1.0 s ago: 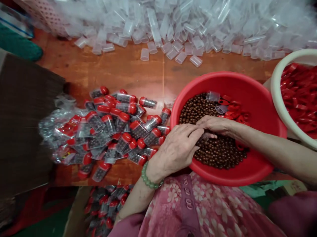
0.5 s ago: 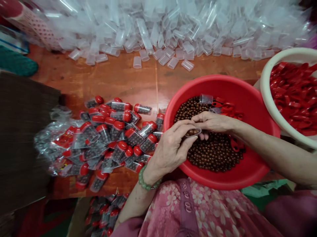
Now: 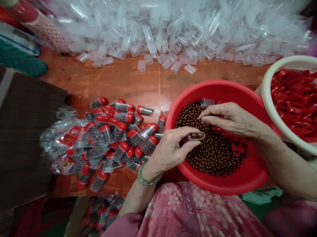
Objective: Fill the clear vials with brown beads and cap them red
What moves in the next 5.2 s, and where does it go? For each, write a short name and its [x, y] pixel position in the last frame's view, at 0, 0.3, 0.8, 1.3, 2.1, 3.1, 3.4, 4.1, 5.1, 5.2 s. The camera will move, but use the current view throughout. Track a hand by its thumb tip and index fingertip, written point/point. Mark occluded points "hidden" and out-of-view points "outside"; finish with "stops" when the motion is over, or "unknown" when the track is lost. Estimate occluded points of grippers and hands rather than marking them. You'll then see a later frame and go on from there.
clear plastic vial: [195, 137] [195, 134] [194, 134] [192, 130] [194, 129] [190, 127] [193, 129] [191, 125] [194, 127] [194, 128]
red flip cap: hidden hidden hidden hidden [221, 120] [203, 117] [201, 120] [198, 114] [197, 121] [197, 121]
left hand: [200, 140]/[202, 134] [201, 138]/[203, 132] [201, 139]/[202, 134] [199, 135]/[201, 129] [201, 133]/[203, 128] [198, 131]/[201, 125] [200, 135]/[204, 129] [198, 129]/[202, 125] [199, 130]/[200, 129] [199, 130]/[200, 131]
right hand: [201, 120]/[198, 124] [203, 124]/[198, 127] [202, 137]/[193, 137] [215, 149]/[214, 138] [223, 123]/[222, 123] [212, 121]/[209, 111] [206, 126]/[197, 118] [202, 119]/[197, 104] [199, 128]/[192, 122] [199, 129]/[191, 124]

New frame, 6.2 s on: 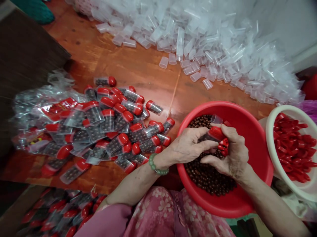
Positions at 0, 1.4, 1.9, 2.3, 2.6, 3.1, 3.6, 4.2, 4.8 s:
clear plastic vial: [211, 137] [192, 152] hidden hidden hidden hidden hidden hidden hidden
red flip cap: [216, 133] [200, 151] hidden hidden hidden hidden hidden hidden hidden
clear plastic vial: [216, 120] [216, 120] [216, 120] [212, 123] [207, 130] [202, 129] [207, 136] [212, 142] [208, 136]
left hand: [219, 143]/[217, 145] [207, 161]/[205, 160] unknown
right hand: [203, 152]/[218, 129] [222, 138]/[229, 112] [216, 123]/[216, 117] [214, 126]/[211, 126] [208, 135]/[204, 131] [203, 135]/[199, 134] [210, 145]/[198, 130] [221, 152]/[215, 135] [224, 163]/[223, 151]

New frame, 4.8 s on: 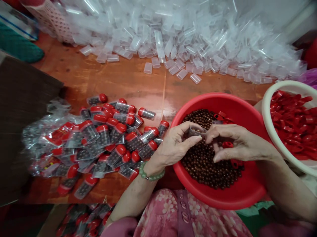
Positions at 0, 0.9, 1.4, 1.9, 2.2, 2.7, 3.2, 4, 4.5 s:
clear plastic vial: [196, 133] [199, 129] [201, 130] [200, 129] [200, 128] [196, 125] [193, 124] [195, 124] [192, 124]
red flip cap: hidden [225, 127] [226, 119] [208, 121] [206, 124] [201, 121] [199, 119] [202, 120] [197, 119]
left hand: [205, 138]/[205, 133] [205, 135]/[206, 123] [207, 134]/[210, 130] [206, 133]/[205, 134] [205, 132]/[204, 134] [201, 129]/[201, 131] [201, 122]/[206, 119] [202, 127]/[203, 127] [201, 127]/[201, 129]
right hand: [213, 158]/[212, 145] [228, 127]/[225, 124] [224, 123]/[221, 116] [209, 126]/[203, 116] [206, 130]/[199, 120] [206, 127]/[196, 118] [206, 132]/[201, 111] [206, 124]/[197, 109] [201, 125]/[196, 115]

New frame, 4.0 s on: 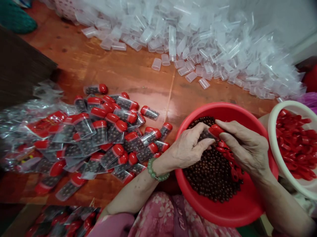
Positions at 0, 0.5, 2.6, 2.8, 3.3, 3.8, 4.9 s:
clear plastic vial: hidden hidden [216, 131] [209, 132] [199, 146] [207, 145] [206, 142]
left hand: [215, 138]/[214, 138] [214, 138]/[212, 140] outside/[138, 221] [172, 195]/[183, 187] [198, 157]/[203, 138] [218, 153]/[217, 135] [219, 151]/[220, 146]
right hand: [219, 136]/[216, 121] [214, 136]/[214, 127] [218, 134]/[216, 132] [213, 137]/[208, 137] [203, 157]/[194, 144] [218, 156]/[211, 146] [220, 163]/[217, 138]

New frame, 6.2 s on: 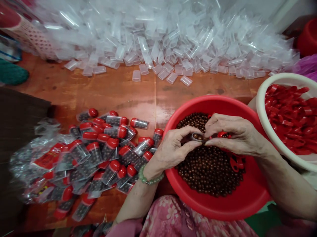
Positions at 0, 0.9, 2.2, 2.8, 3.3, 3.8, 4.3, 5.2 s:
clear plastic vial: [198, 138] [193, 129] [195, 136] [195, 137] [196, 139] [197, 141] [195, 135] [198, 136]
red flip cap: hidden hidden [204, 135] [200, 130] [199, 131] [200, 134] [200, 130] [201, 129]
left hand: [203, 142]/[205, 138] [200, 133]/[199, 129] [203, 143]/[205, 140] [202, 143]/[201, 141] [208, 146]/[204, 138] [207, 147]/[208, 141] [205, 141]/[203, 128] [204, 142]/[202, 126]

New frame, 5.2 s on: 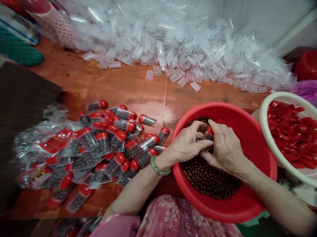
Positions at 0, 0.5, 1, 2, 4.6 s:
clear plastic vial: [208, 137] [205, 137] [204, 138] [175, 140] hidden
red flip cap: [211, 131] [209, 132] [208, 135] [180, 135] hidden
left hand: [213, 143]/[211, 129] [211, 142]/[209, 124] [210, 144]/[211, 127] [182, 148]/[184, 129] unknown
right hand: [201, 144]/[207, 120] [200, 145]/[205, 121] [199, 147]/[203, 124] [197, 154]/[201, 127] unknown

